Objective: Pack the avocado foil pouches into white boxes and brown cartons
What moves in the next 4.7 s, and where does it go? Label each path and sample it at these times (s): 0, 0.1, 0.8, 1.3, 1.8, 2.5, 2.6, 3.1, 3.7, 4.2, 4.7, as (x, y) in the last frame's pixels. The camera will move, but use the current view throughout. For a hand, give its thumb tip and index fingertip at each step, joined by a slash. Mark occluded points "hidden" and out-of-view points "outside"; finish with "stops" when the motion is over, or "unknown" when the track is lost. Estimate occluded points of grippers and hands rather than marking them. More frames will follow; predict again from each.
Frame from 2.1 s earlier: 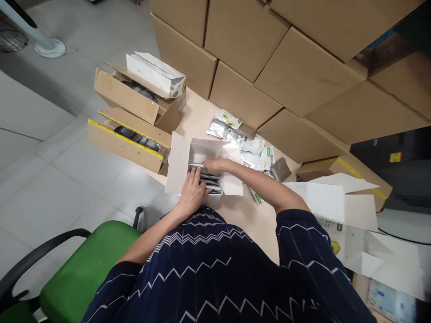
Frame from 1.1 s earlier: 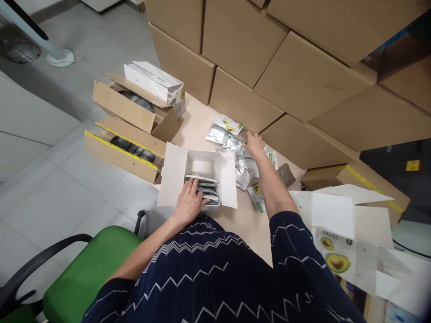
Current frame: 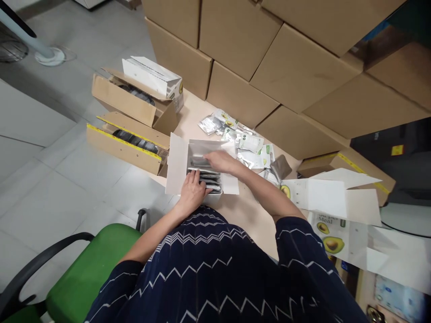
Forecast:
avocado foil pouch: (226, 119) (226, 119) (226, 119) (226, 120) (242, 112) (201, 158) (201, 160) (204, 163) (202, 164) hidden hidden
left hand: (210, 188)/(203, 186) (210, 189)/(202, 186) (200, 176)/(204, 168) (203, 179)/(204, 174) (203, 180)/(204, 174) (204, 181)/(203, 176) (204, 181)/(203, 176) (203, 178)/(202, 163) (206, 177)/(203, 165) (207, 178)/(206, 168) (206, 179)/(205, 169)
right hand: (211, 162)/(206, 164) (209, 165)/(203, 166) (208, 170)/(205, 169) (234, 130)/(236, 122) (257, 105)/(251, 112) (207, 158)/(201, 158) (201, 160)/(200, 161) (203, 166)/(199, 166) (206, 169)/(204, 169) (208, 133)/(210, 119) (214, 135)/(216, 137)

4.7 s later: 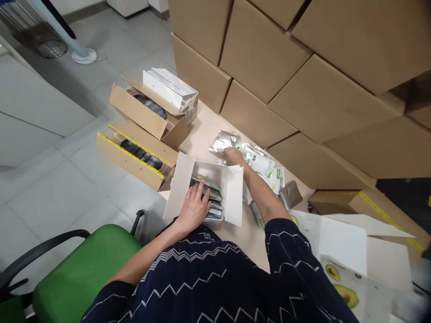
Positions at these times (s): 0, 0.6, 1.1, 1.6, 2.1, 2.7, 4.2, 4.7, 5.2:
avocado foil pouch: (224, 143) (287, 172) (210, 172) (205, 176) (209, 180) (210, 183) hidden hidden hidden
avocado foil pouch: hidden hidden hidden hidden hidden hidden hidden (245, 206) (249, 184)
right hand: (223, 153)/(224, 154) (337, 181)/(330, 178) (216, 173)/(212, 175) (209, 177)/(209, 176) (212, 181)/(208, 179) (216, 188)/(209, 186) (231, 194)/(233, 176) (246, 203)/(246, 201) (274, 197)/(264, 182)

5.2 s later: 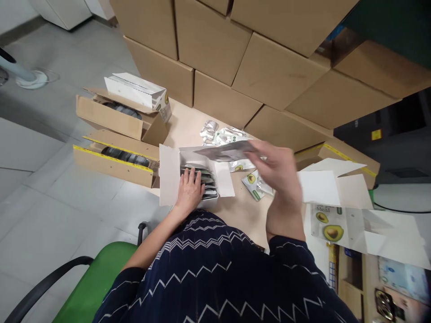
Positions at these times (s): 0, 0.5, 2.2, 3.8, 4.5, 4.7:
avocado foil pouch: (226, 151) (196, 161) hidden hidden hidden hidden
avocado foil pouch: (241, 165) (241, 165) hidden (196, 162) stops
left hand: (203, 184)/(199, 172) (203, 185)/(199, 172) (203, 184)/(199, 172) (203, 186)/(200, 174) (202, 193)/(201, 183) (202, 193)/(201, 183)
right hand: (247, 154)/(237, 146) (197, 160)/(194, 161) unknown

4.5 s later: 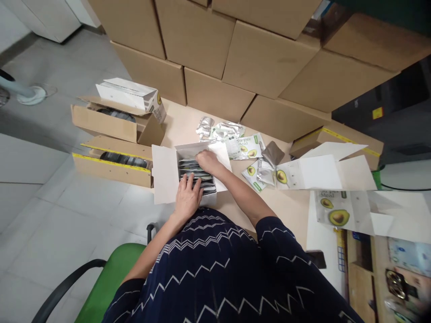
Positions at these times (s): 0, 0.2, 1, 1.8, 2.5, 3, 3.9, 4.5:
avocado foil pouch: (266, 172) (266, 172) (268, 171) (234, 159) (192, 157) (192, 160) hidden hidden
avocado foil pouch: hidden hidden hidden hidden (254, 166) (254, 166) (251, 174) (249, 178)
left hand: (201, 189)/(200, 179) (201, 189)/(200, 179) (200, 193)/(205, 184) (192, 197)/(198, 193) (200, 195)/(205, 192) stops
right hand: (201, 160)/(199, 161) (201, 160)/(199, 162) (266, 180)/(269, 170) (244, 161)/(232, 157) (202, 156)/(199, 157) (201, 160)/(200, 160) unknown

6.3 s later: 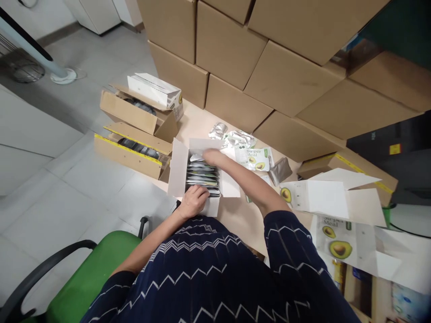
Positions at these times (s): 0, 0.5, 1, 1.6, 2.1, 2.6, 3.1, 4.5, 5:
white avocado-print box: (203, 172) (203, 176) (215, 176) (218, 178) (222, 176) (219, 174) (220, 179) (215, 154) (199, 124)
left hand: (205, 196)/(211, 195) (194, 208)/(198, 198) (188, 194)/(188, 186) (185, 193)/(172, 184) (208, 201)/(210, 192) (206, 182)/(190, 152) (196, 180)/(203, 174) (209, 180)/(211, 164) (204, 146)/(199, 133)
right hand: (203, 163)/(206, 162) (217, 147)/(218, 148) (252, 169)/(249, 178) (244, 195)/(241, 180) (243, 204)/(236, 187) (237, 181)/(248, 160) (243, 181)/(242, 166) (237, 155)/(237, 139) (214, 118)/(215, 110)

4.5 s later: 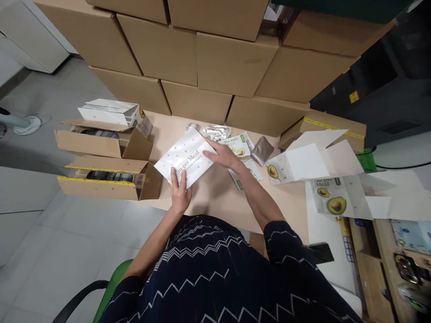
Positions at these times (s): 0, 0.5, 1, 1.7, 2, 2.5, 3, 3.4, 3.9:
white avocado-print box: (187, 158) (167, 133) (172, 126) stops
white avocado-print box: (305, 161) (305, 161) (305, 161) (289, 176) (208, 187) (187, 184) (182, 185) (195, 188) (195, 193)
left hand: (190, 184)/(185, 169) (177, 153)/(169, 142) (180, 143)/(173, 133) (212, 181)/(218, 172) (209, 216)/(219, 214) (193, 215)/(191, 194) (194, 213)/(188, 215) (194, 214)/(194, 216) (196, 215)/(196, 217)
right hand: (204, 152)/(201, 137) (178, 123)/(177, 114) (247, 156)/(248, 149) (323, 185)/(315, 178) (235, 200)/(225, 197) (204, 220)/(197, 223) (209, 141)/(207, 143) (191, 141)/(194, 137) (196, 143)/(199, 139)

